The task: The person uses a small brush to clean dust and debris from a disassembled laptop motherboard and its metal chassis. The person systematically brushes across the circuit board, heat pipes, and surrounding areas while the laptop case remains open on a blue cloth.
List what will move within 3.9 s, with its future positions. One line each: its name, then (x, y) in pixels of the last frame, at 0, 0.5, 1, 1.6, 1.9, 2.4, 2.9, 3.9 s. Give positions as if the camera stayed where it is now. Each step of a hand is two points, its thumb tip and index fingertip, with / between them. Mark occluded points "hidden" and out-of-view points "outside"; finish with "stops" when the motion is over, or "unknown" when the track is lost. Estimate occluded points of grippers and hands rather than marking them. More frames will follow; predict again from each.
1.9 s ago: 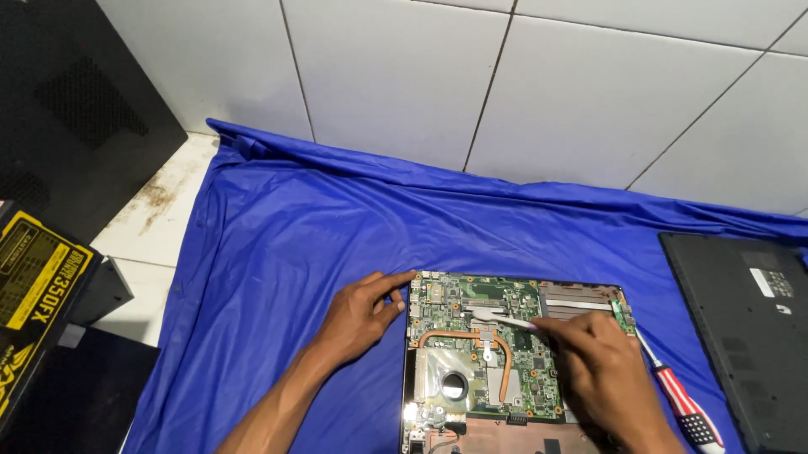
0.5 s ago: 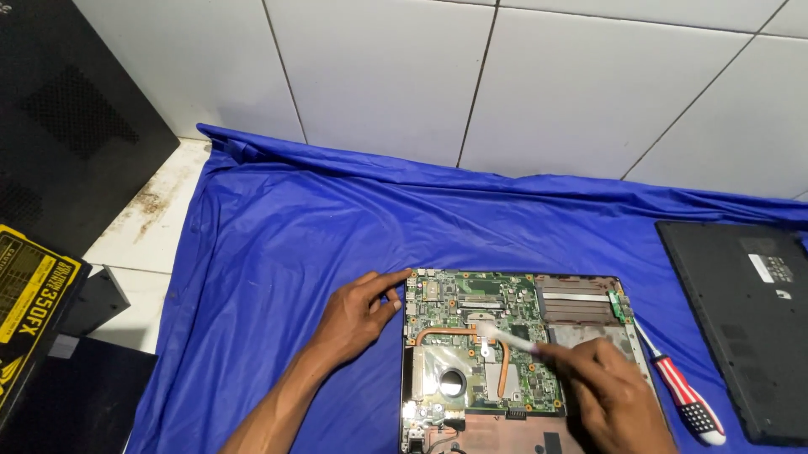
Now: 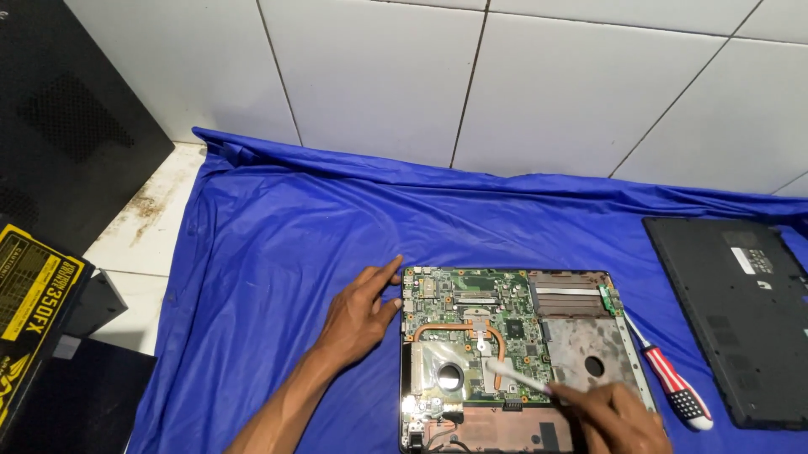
white and purple toothbrush: (537, 385) (555, 424) (575, 418) (572, 421) (568, 416) (569, 416) (581, 410) (599, 398)
left hand: (398, 304)/(404, 260) (414, 328)/(420, 293) (423, 321)/(429, 292) (418, 326)/(427, 299) (412, 328)/(420, 300) (407, 325)/(412, 288) stops
right hand: (574, 417)/(551, 387) (569, 453)/(560, 422) outside/(586, 414) (599, 440)/(581, 415) (599, 424)/(582, 411) (609, 429)/(586, 411) (611, 431)/(586, 414) (647, 423)/(619, 401)

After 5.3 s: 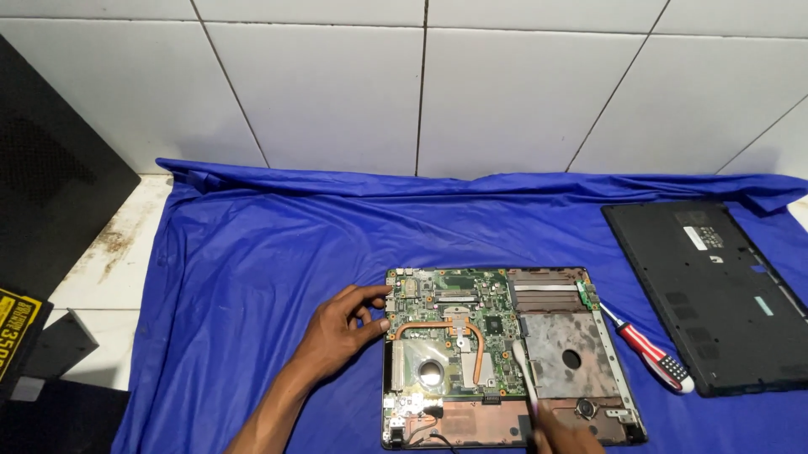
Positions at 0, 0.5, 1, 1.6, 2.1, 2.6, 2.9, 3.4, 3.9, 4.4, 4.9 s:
white and purple toothbrush: hidden hidden (511, 438) (454, 418) (541, 405) (535, 405) (540, 402) (532, 395) (416, 387) (397, 388) (501, 377)

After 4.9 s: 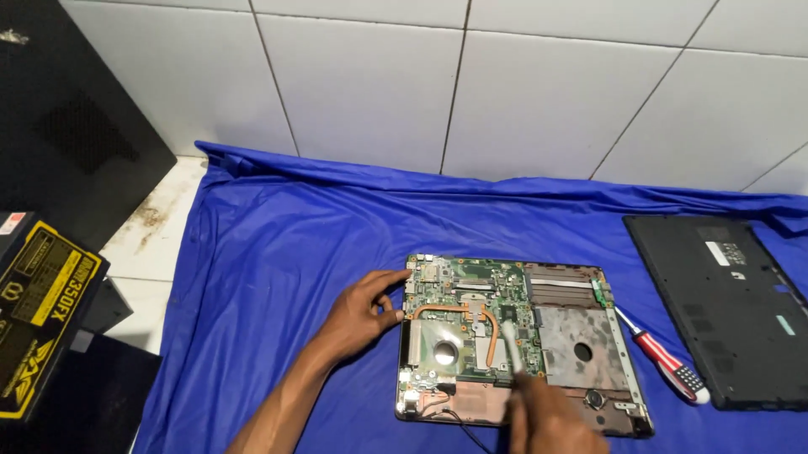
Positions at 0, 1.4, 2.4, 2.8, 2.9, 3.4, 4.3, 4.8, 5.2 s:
white and purple toothbrush: (518, 368) (449, 299) (424, 313) (435, 306) (443, 293) (471, 314) (520, 363) (540, 362) (545, 373)
right hand: (513, 396)/(514, 374) (451, 321)/(452, 317) (427, 339)/(428, 331) (440, 332)/(443, 314) (443, 328)/(446, 319) (468, 344)/(475, 347) (518, 398)/(513, 397) (534, 398)/(538, 382) (545, 410)/(546, 388)

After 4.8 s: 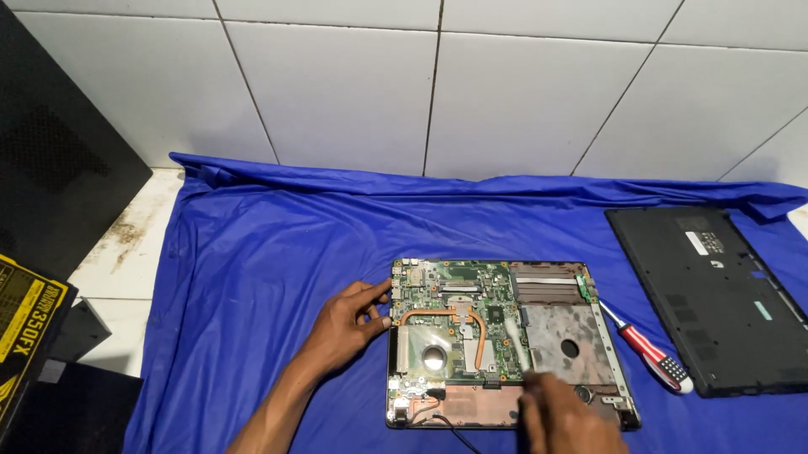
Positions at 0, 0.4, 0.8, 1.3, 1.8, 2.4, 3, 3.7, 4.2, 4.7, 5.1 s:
white and purple toothbrush: (524, 362) (529, 372) (527, 374) (539, 377) (536, 374) (532, 373) (498, 373) (500, 346) (481, 360) (495, 364) (506, 365)
left hand: (387, 323)/(392, 281) (386, 323)/(392, 280) (384, 325)/(392, 280) (384, 324)/(390, 282) (386, 325)/(388, 283) (384, 325)/(391, 282) (385, 324)/(391, 283) (385, 324)/(390, 281) (385, 323)/(390, 280) (384, 315)/(392, 280) (413, 275)/(412, 250)
right hand: (519, 398)/(522, 381) (529, 410)/(531, 387) (540, 415)/(533, 384) (550, 412)/(550, 383) (547, 409)/(546, 388) (549, 414)/(545, 381) (522, 408)/(511, 376) (504, 383)/(500, 356) (504, 394)/(494, 361) (505, 405)/(501, 372) (520, 418)/(512, 371)

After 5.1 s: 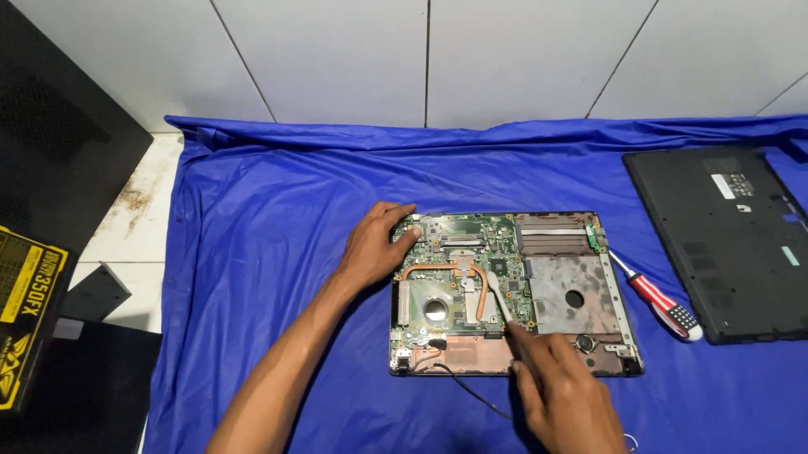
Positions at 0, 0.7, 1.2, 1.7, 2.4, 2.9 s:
white and purple toothbrush: (508, 317) (514, 270) (518, 279) (514, 296) (518, 295) (508, 284)
right hand: (520, 366)/(513, 322) (510, 314)/(512, 278) (511, 323)/(517, 286) (510, 337)/(513, 299) (512, 337)/(516, 300) (507, 334)/(511, 293)

